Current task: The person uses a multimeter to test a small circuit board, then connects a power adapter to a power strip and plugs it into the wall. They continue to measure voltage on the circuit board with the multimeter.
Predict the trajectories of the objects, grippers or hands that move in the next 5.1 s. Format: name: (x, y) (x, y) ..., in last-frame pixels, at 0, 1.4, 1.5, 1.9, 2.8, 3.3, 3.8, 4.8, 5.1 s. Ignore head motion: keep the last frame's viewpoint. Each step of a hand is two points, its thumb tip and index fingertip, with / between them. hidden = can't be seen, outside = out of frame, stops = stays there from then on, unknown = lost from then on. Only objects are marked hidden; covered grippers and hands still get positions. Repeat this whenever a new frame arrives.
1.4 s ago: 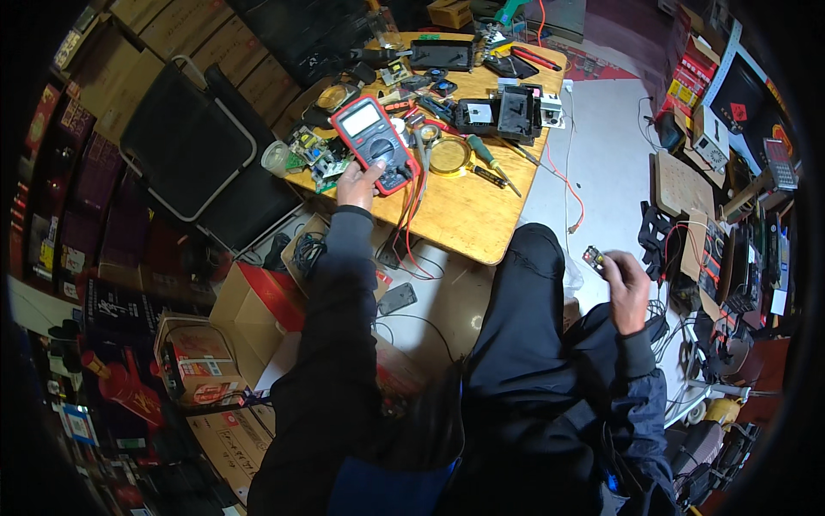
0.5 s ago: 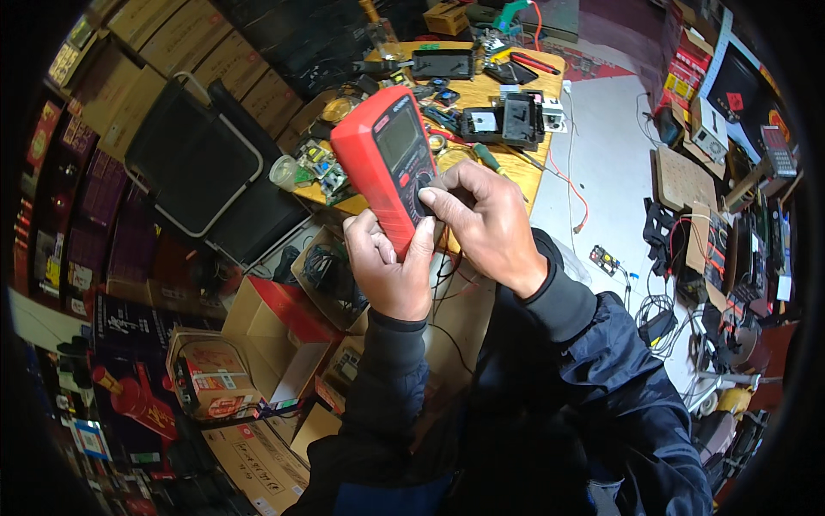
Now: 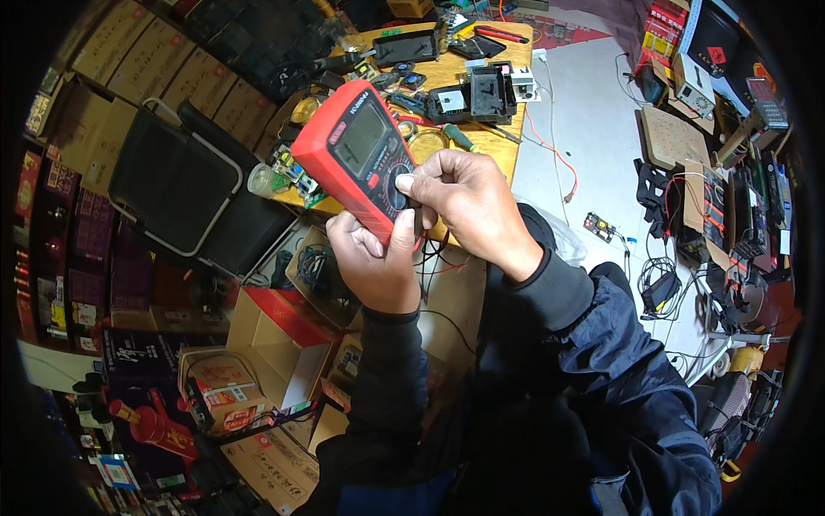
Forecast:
red digital multimeter: (366, 163) hidden hidden (129, 124) (628, 152) (609, 149) (559, 204) (600, 212) (585, 221)
red-tipped test probe with red lead: hidden (464, 214) (505, 246) hidden hidden (691, 291) (641, 277) hidden hidden
black-tipped test probe with black lead: hidden (518, 220) (553, 252) hidden hidden (691, 295) (642, 283) hidden hidden
right hand: (408, 181)/(417, 197) (587, 339)/(575, 326) (637, 348)/(628, 336) (737, 361)/(735, 355) (773, 340)/(761, 340) (730, 290)/(707, 284) (656, 289)/(646, 290) (621, 231)/(613, 235) (596, 236)/(595, 231)

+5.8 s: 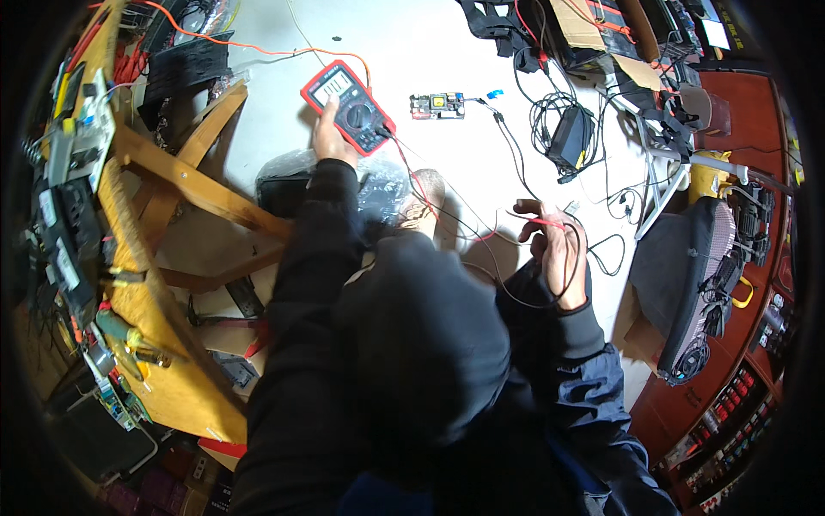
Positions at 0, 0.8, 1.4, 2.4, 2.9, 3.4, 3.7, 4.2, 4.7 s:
red-tipped test probe with red lead: hidden hidden hidden (432, 189) (438, 177) (429, 155) (437, 146) (438, 146) (438, 135)
black-tipped test probe with black lead: hidden hidden hidden (422, 188) (428, 185) (417, 159) (402, 156) (400, 157) (405, 135)
clear plastic bag with dark contents: (346, 191) (346, 191) (330, 199) (302, 201) stops
left hand: (329, 98)/(339, 94) (322, 105)/(337, 106) (362, 203)/(340, 188) (428, 189)/(438, 190) (414, 177)/(415, 175) (409, 153)/(419, 159) (401, 152)/(408, 156) (397, 155)/(406, 156) (405, 140)/(407, 136)
right hand: (545, 206)/(523, 213) (485, 218)/(479, 220) (521, 237)/(515, 239) (449, 245)/(416, 231) (438, 194)/(438, 196) (430, 171)/(427, 174) (444, 156)/(444, 157) (447, 155)/(446, 165) (444, 144)/(441, 152)

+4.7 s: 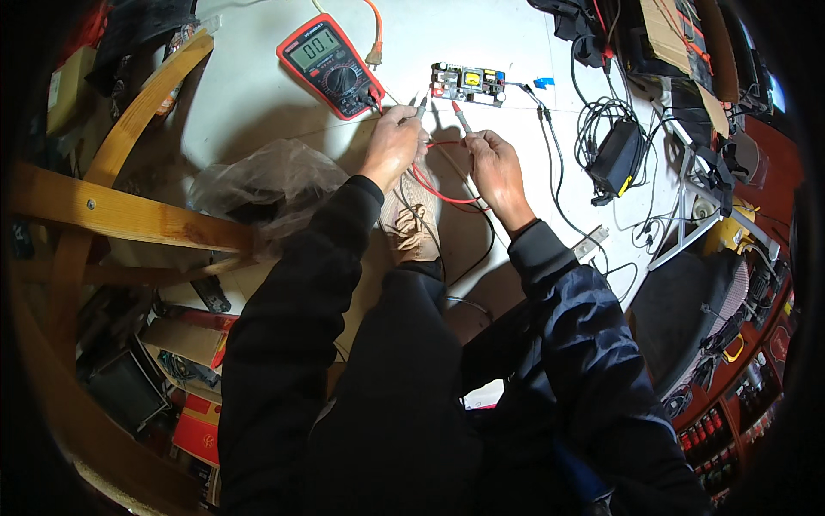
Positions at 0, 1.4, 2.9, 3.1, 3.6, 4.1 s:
red-tipped test probe with red lead: (464, 124) (464, 118) (461, 115) (461, 115) (461, 115) (470, 145)
black-tipped test probe with black lead: (418, 115) (425, 112) (425, 109) (424, 109) (425, 110) (433, 144)
left hand: (417, 122)/(420, 116) (428, 120)/(428, 113) (428, 118)/(428, 113) (427, 118)/(427, 112) (426, 120)/(426, 112) (433, 146)/(435, 141)
right hand: (471, 137)/(464, 146) (471, 125)/(465, 136) (467, 117)/(466, 130) (467, 117)/(466, 130) (466, 117)/(466, 130) (474, 165)/(463, 171)

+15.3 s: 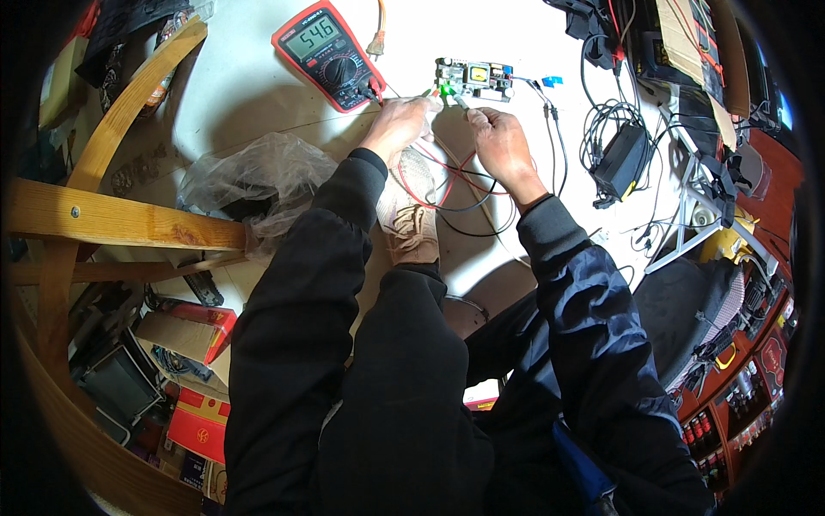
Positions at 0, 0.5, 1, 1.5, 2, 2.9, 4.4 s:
red-tipped test probe with red lead: (428, 101) (424, 104) (401, 196) outside outside hidden hidden
black-tipped test probe with black lead: (467, 108) (473, 111) (522, 212) (715, 402) outside hidden hidden
left hand: (430, 103)/(443, 110) (430, 106)/(441, 111) (394, 171)/(412, 175) unknown
right hand: (472, 110)/(471, 119) (481, 114)/(478, 123) (521, 229)/(512, 227) (693, 421)/(701, 394) outside (566, 435)/(573, 417) (533, 425)/(529, 403)

